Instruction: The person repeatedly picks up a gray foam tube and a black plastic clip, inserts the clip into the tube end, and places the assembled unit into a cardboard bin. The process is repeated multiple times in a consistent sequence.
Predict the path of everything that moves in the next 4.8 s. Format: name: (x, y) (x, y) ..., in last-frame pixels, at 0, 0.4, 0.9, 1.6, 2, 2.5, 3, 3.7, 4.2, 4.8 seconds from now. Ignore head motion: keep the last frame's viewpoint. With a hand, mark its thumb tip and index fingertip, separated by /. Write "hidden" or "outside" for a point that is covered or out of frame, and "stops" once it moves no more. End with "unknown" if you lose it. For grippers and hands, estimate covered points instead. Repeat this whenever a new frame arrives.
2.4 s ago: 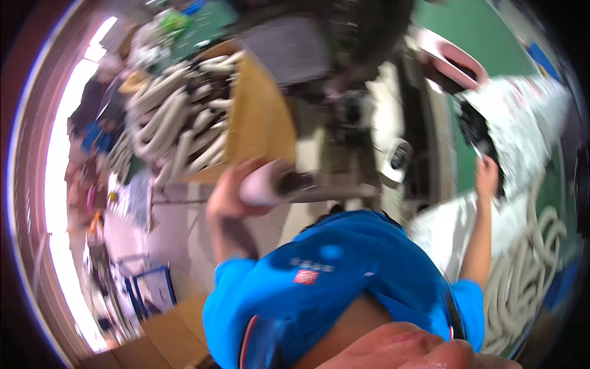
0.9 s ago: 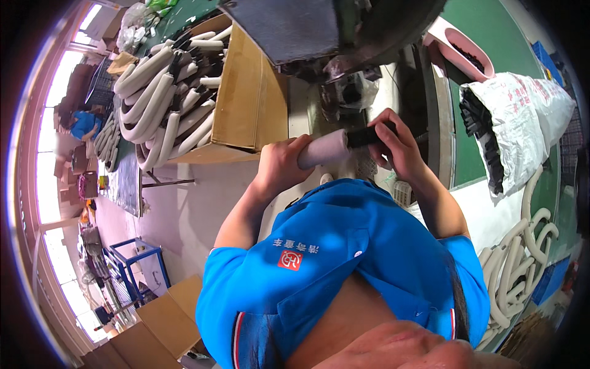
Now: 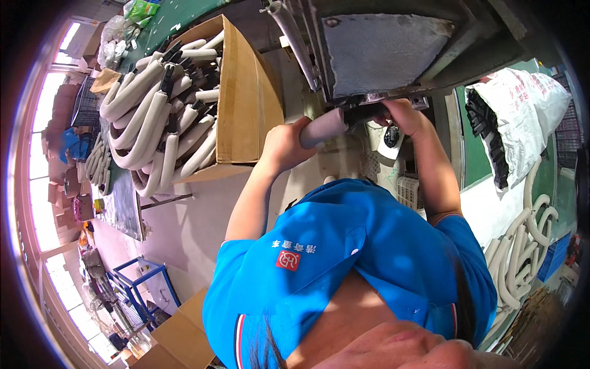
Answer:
gray curved foam tube: (322, 128) (322, 158) (304, 154) (303, 151) (322, 116) (324, 118) (331, 120) (333, 117) (332, 117) (292, 147)
black plastic clip: (363, 113) (365, 144) (341, 129) (338, 124) (353, 93) hidden hidden (364, 102) (366, 108) (337, 145)
left hand: (312, 149)/(309, 123) (315, 176)/(316, 156) (302, 174)/(295, 159) (300, 171)/(295, 153) (312, 136)/(307, 117) (313, 140)/(311, 117) (316, 140)/(314, 117) (321, 143)/(319, 122) (318, 137)/(316, 119) (277, 167)/(287, 148)
right hand: (379, 90)/(373, 105) (362, 96)/(361, 85) (360, 91)/(358, 89) (377, 85)/(375, 87) (359, 66)/(364, 59) (360, 66)/(368, 55) (373, 76)/(380, 68) (379, 77)/(383, 72) (406, 124)/(403, 122) (367, 100)/(365, 103)

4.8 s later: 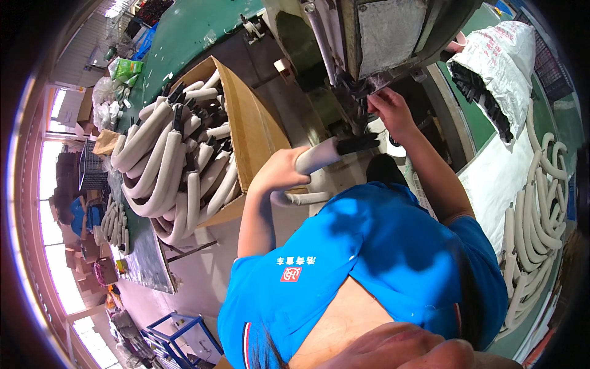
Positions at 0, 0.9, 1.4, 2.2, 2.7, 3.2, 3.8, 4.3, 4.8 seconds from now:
gray curved foam tube: (316, 157) (375, 200) (380, 181) (417, 146) (413, 152) (401, 172) (384, 201) (344, 144) (332, 133)
black plastic clip: (357, 144) (406, 198) (268, 146) hidden hidden hidden (377, 150) hidden hidden
black plastic clip: hidden hidden hidden hidden hidden (446, 135) (430, 170) (370, 110) (357, 107)
left hand: (307, 179)/(311, 160) (367, 213)/(363, 199) (316, 173)/(309, 167) (426, 165)/(413, 146) (414, 168)/(406, 150) (398, 187)/(393, 165) (379, 212)/(376, 193) (339, 165)/(331, 146) (331, 155)/(324, 136)
right hand: (371, 96)/(369, 100) (406, 170)/(401, 194) (447, 140)/(442, 137) (457, 98)/(460, 95) (468, 98)/(471, 96) (458, 122)/(445, 129) (433, 151)/(426, 161) (372, 93)/(371, 97) (360, 89)/(357, 78)

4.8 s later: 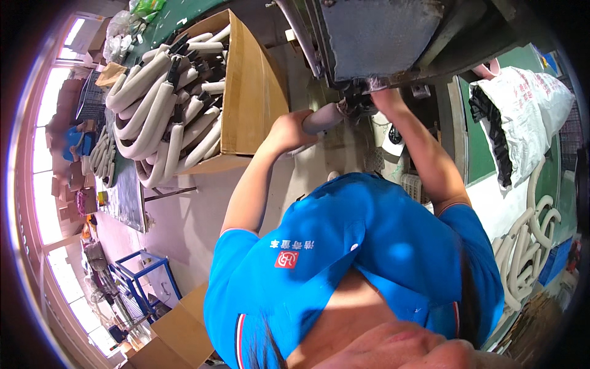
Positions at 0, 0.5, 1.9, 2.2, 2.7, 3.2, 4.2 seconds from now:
gray curved foam tube: (322, 119) (324, 115) (318, 170) (301, 181) (297, 182) (316, 183) (392, 186)
black plastic clip: (356, 100) (362, 103) (351, 134) (322, 134) (308, 129) (342, 138) (417, 134)
left hand: (314, 140)/(313, 119) (312, 131)/(315, 110) (324, 187)/(327, 153) (314, 193)/(303, 168) (314, 185)/(296, 166) (329, 194)/(318, 171) (400, 195)/(392, 147)
right hand: (366, 82)/(367, 70) (373, 81)/(376, 79) (375, 92)/(376, 94) (367, 95)/(365, 93) (359, 92)/(357, 94) (381, 104)/(378, 96) (383, 190)/(395, 176)

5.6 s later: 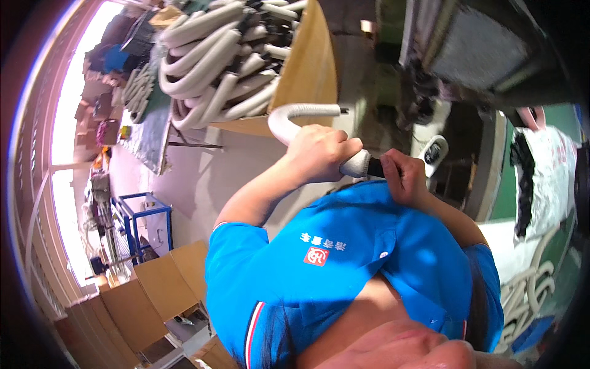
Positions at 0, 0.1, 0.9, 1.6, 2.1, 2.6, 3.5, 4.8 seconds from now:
gray curved foam tube: (284, 127) (255, 106) hidden hidden hidden hidden (197, 33) (197, 33)
gray curved foam tube: hidden hidden hidden (491, 293) (484, 218) (423, 171) (392, 162) (393, 103)
black plastic clip: (344, 111) (318, 81) hidden hidden hidden hidden hidden hidden
black plastic clip: (378, 168) (365, 153) hidden hidden hidden hidden outside outside
black plastic clip: hidden hidden hidden hidden hidden (516, 197) (445, 162) (426, 109)
left hand: (343, 161)/(345, 150) (320, 141)/(323, 134) (220, 6)/outside (356, 124)/(363, 110) (426, 180)/(442, 150) (407, 183)/(411, 156) (382, 176)/(387, 155) (379, 120)/(382, 101)
right hand: (382, 159)/(383, 161) (368, 150)/(364, 139) (449, 194)/(447, 195) (488, 292)/(493, 296) (515, 204)/(520, 202) (512, 196)/(513, 192) (467, 155)/(450, 152) (421, 95)/(420, 95)

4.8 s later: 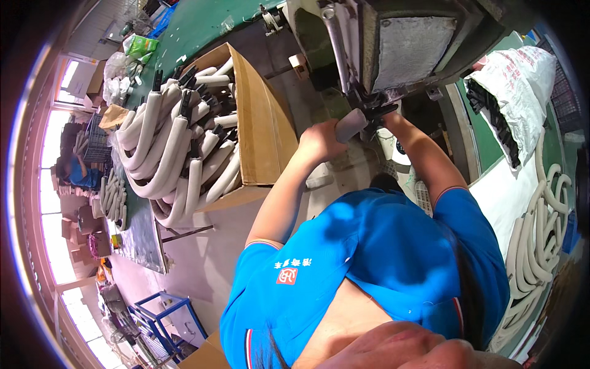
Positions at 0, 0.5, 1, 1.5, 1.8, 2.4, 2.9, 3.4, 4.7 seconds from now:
gray curved foam tube: (349, 125) (353, 125) (342, 136) (313, 169) (344, 183) (401, 221) (402, 215) (470, 170) (450, 163)
black plastic clip: (380, 112) (383, 110) (377, 118) (341, 144) (383, 167) (416, 217) (288, 156) hidden hidden
left hand: (343, 146)/(338, 127) (345, 146)/(339, 131) (334, 158)/(329, 140) (313, 188)/(306, 172) (338, 202)/(336, 183) (392, 231)/(393, 213) (311, 179)/(310, 177) (486, 195)/(488, 141) (451, 182)/(452, 138)
right hand: (369, 100)/(368, 100) (371, 101)/(370, 96) (384, 102)/(386, 97) (373, 108)/(375, 106) (402, 116)/(383, 128) (417, 191)/(413, 209) (462, 195)/(445, 187) (426, 232)/(424, 216) (481, 139)/(465, 140)

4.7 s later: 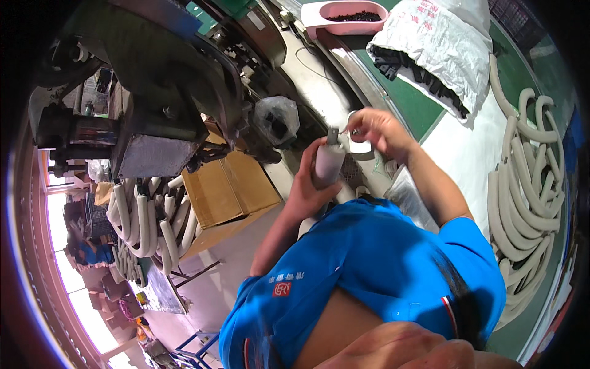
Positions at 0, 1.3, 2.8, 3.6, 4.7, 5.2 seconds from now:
gray curved foam tube: (328, 164) (306, 205) (253, 157) (259, 152) (110, 243) (104, 164)
black plastic clip: hidden (324, 171) (271, 135) (283, 127) (97, 206) (138, 118)
left hand: (337, 182)/(321, 138) (313, 219)/(305, 201) (253, 173)/(252, 165) (258, 169)/(256, 159) (114, 227)/(101, 231) (122, 139)/(125, 129)
right hand: (367, 118)/(354, 127) (327, 153)/(321, 165) (268, 114)/(273, 120) (277, 116)/(273, 111) (272, 133)/(273, 133) (379, 157)/(376, 160)

